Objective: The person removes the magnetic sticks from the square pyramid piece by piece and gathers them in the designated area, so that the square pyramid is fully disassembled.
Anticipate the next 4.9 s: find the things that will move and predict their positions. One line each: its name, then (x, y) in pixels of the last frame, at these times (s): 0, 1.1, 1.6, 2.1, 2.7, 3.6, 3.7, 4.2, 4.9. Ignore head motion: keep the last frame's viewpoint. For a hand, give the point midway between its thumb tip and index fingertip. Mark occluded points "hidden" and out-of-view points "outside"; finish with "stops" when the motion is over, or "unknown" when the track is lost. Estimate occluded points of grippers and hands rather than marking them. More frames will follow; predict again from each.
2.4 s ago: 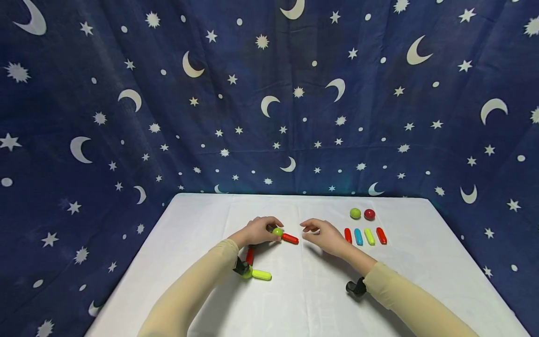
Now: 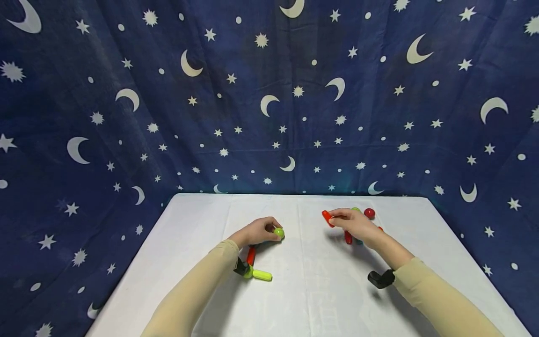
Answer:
red magnetic stick: (328, 218) (393, 232) stops
green magnetic ball: (279, 233) (279, 233) (279, 233) (280, 232) (292, 241) (292, 241) (292, 241) (292, 241) (298, 234)
left hand: (283, 236) (283, 236) (282, 236) (283, 235) (294, 240) (281, 242) stops
right hand: (331, 219) (398, 232) (399, 233) (403, 229) (344, 216) (294, 241) (293, 242) (293, 244) (299, 236)

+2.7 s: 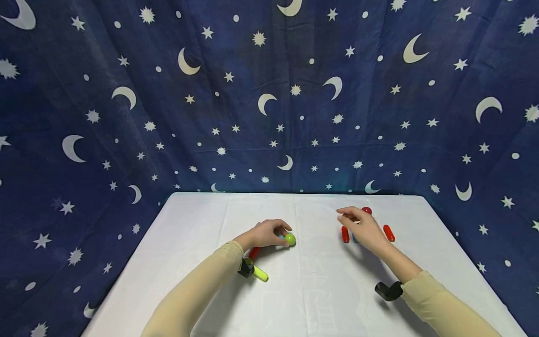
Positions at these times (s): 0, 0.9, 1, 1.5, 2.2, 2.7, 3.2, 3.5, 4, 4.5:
green magnetic ball: (290, 240) (289, 239) (289, 240) (290, 240) (295, 233) (335, 209) (374, 202) (381, 207) (380, 211) (381, 213)
left hand: (292, 239) (279, 240) stops
right hand: (341, 215) (291, 240) (291, 240) (290, 242) (297, 235) (337, 210) (378, 203) (386, 208) (386, 212) (386, 215)

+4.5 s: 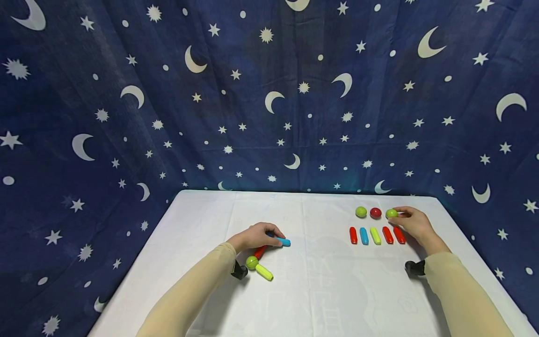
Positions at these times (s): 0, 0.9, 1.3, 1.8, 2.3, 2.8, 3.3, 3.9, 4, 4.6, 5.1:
light blue magnetic stick: (284, 242) (283, 242) (282, 242) (296, 244) (304, 245) (304, 245) (305, 245) (341, 223) (355, 220) (411, 228) (410, 233)
dark blue magnetic ball: (269, 234) (270, 234) (268, 238) (282, 237) (293, 239) stops
red magnetic stick: (259, 253) (259, 253) (259, 254) (272, 251) (281, 251) stops
green magnetic ball: (252, 263) (252, 263) (251, 263) (264, 259) (270, 257) stops
yellow-green magnetic stick: (264, 272) (264, 272) (264, 272) (273, 270) (279, 270) stops
left hand: (285, 244) (285, 242) (272, 239) (287, 239) (298, 241) stops
right hand: (397, 216) (403, 212) (397, 198) (318, 233) (305, 247) (305, 249) (306, 248) (343, 223) (357, 218) (416, 226) (417, 233)

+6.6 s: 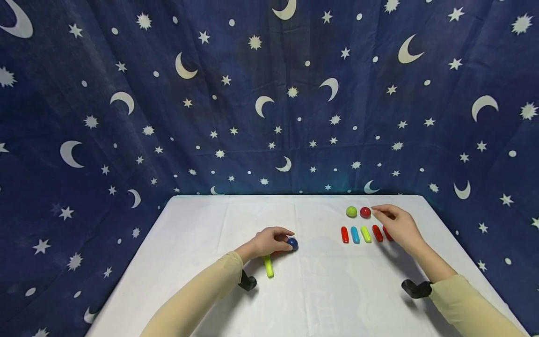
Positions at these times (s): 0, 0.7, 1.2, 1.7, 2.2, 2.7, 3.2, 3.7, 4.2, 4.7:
dark blue magnetic ball: (292, 244) (296, 249) (296, 249) (296, 251) (296, 251) (306, 240) (355, 212) (395, 203) (398, 209) (396, 212)
left hand: (295, 243) (287, 251) stops
right hand: (376, 210) (299, 249) (297, 250) (297, 253) (298, 254) (307, 242) (357, 214) (399, 205) (404, 211) (403, 215)

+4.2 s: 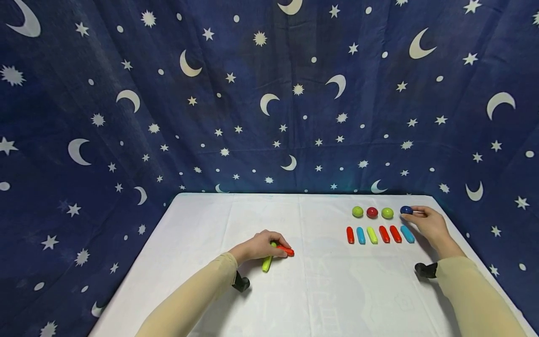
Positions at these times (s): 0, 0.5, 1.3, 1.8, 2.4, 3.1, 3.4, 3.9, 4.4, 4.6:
red magnetic stick: (286, 250) (287, 250) (286, 251) (287, 251) (287, 250) (292, 250) (292, 249) (291, 249) (296, 245) (307, 240)
left hand: (291, 254) (291, 254) (291, 254) (292, 254) (277, 244) (286, 243) stops
right hand: (412, 212) (411, 216) (412, 216) (421, 209) (368, 198) (295, 253) (293, 254) (293, 253) (297, 249) (307, 239)

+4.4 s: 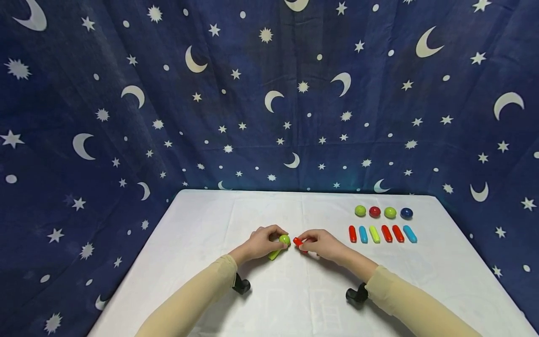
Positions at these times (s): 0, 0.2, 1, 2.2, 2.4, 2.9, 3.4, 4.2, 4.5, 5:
red magnetic stick: (299, 243) (310, 238) (423, 221) (420, 232) stops
green magnetic ball: (285, 241) (284, 241) (284, 241) (285, 241) (285, 241) (285, 241) (290, 243) (294, 245) stops
right hand: (300, 247) (310, 238) (429, 220) (428, 232) (428, 232) (431, 232) (414, 210) (297, 244) (295, 246) (295, 249)

